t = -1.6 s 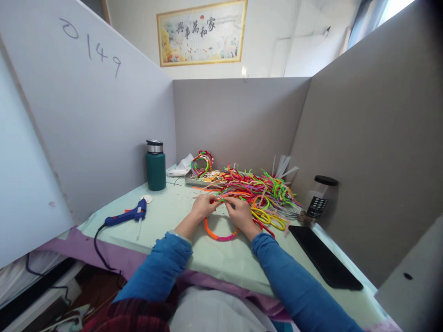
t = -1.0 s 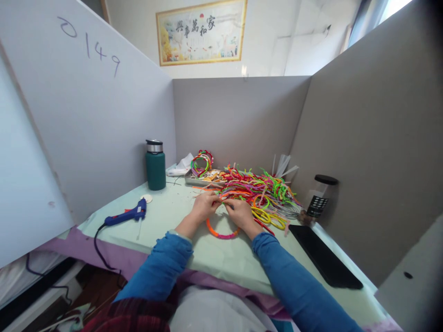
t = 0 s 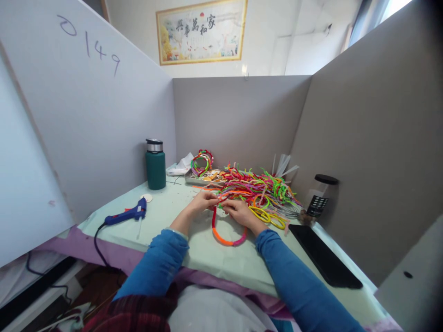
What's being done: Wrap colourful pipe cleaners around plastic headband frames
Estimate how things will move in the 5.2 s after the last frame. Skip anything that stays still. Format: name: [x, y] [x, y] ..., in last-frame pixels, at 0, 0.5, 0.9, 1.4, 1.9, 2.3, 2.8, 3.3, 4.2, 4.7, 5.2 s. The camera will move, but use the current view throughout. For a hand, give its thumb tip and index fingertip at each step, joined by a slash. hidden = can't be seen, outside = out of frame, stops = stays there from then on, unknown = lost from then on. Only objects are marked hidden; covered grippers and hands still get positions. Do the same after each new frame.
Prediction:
headband wrapped in multicoloured pipe cleaners: [230, 243] [230, 242] [230, 239] [231, 236] [227, 239] [228, 242] [235, 234] [233, 238] [232, 247] [236, 250] [229, 243]
right hand: [224, 209]/[220, 209] [225, 205]/[220, 204] [227, 202]/[223, 199] [229, 202]/[223, 198] [228, 205]/[221, 203] [226, 209]/[220, 209] [223, 204]/[222, 204] [216, 218]/[214, 221] [221, 212]/[220, 214] [222, 211]/[223, 215] [223, 204]/[224, 208]

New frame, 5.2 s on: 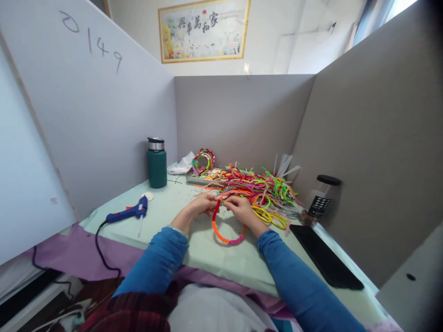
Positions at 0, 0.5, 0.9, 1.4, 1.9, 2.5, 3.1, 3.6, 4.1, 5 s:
headband wrapped in multicoloured pipe cleaners: [230, 243] [229, 241] [230, 242] [232, 244] [234, 252] [230, 249] [226, 240] stops
left hand: [221, 206]/[219, 205] [225, 207]/[222, 209] [218, 206]/[220, 207] [220, 208]/[223, 209] [222, 210]/[218, 211] [222, 202]/[218, 204] [220, 190]/[221, 204] [216, 206]/[219, 202] [221, 204]/[221, 203] [222, 199]/[221, 201]
right hand: [224, 204]/[225, 208] [225, 204]/[222, 204] [225, 207]/[222, 207] [225, 211]/[221, 212] [221, 214]/[218, 213] [221, 208]/[222, 208] [226, 201]/[224, 199] stops

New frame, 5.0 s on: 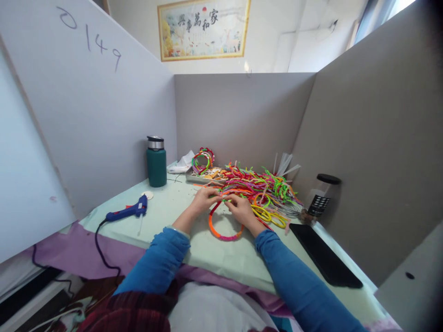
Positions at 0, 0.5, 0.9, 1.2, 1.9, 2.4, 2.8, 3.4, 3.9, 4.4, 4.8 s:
right hand: [226, 202]/[224, 201] [222, 208]/[221, 209] [221, 207]/[219, 207] [222, 205]/[220, 203] [225, 203]/[222, 200] [225, 203]/[223, 200] [225, 204]/[221, 202] stops

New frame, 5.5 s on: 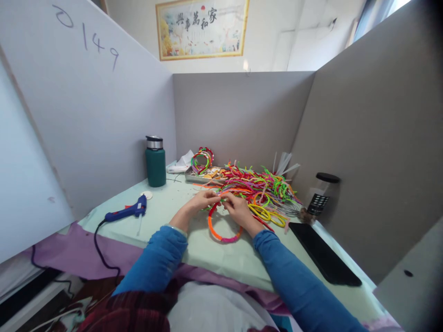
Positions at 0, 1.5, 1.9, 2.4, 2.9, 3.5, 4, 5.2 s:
headband wrapped in multicoloured pipe cleaners: [224, 241] [222, 242] [221, 240] [222, 239] [218, 234] [218, 233] [218, 228] [215, 233]
left hand: [222, 199]/[219, 202] [221, 205]/[219, 203] [221, 203]/[218, 204] [216, 204]/[220, 202] [213, 198]/[213, 188] [223, 195]/[225, 196] [222, 193]/[230, 191] [224, 195]/[223, 200]
right hand: [224, 203]/[220, 199] [223, 204]/[219, 200] [225, 202]/[222, 199] [226, 202]/[222, 199] [230, 195]/[228, 192] [228, 194]/[223, 192] [231, 190]/[227, 183] [222, 198]/[220, 201]

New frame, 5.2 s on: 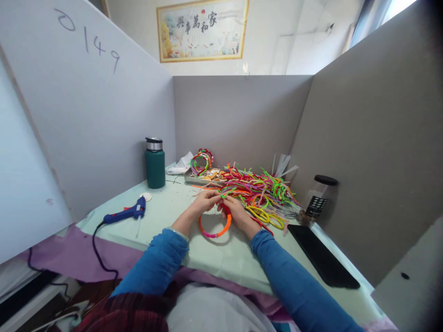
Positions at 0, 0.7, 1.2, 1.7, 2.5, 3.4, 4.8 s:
right hand: [221, 200]/[219, 203] [224, 198]/[224, 198] [226, 193]/[225, 196] [223, 195]/[223, 199] [224, 195]/[224, 197] [223, 194]/[224, 193] [222, 197]/[223, 199]

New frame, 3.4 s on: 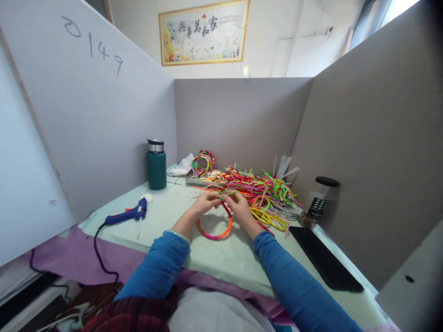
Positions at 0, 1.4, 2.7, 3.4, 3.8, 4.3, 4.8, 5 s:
right hand: [224, 196]/[225, 195] [223, 198]/[224, 200] [225, 199]/[227, 201] [223, 200]/[224, 203] [224, 199]/[223, 201] [223, 200]/[225, 205] [226, 196]/[225, 198] [224, 198]/[223, 201]

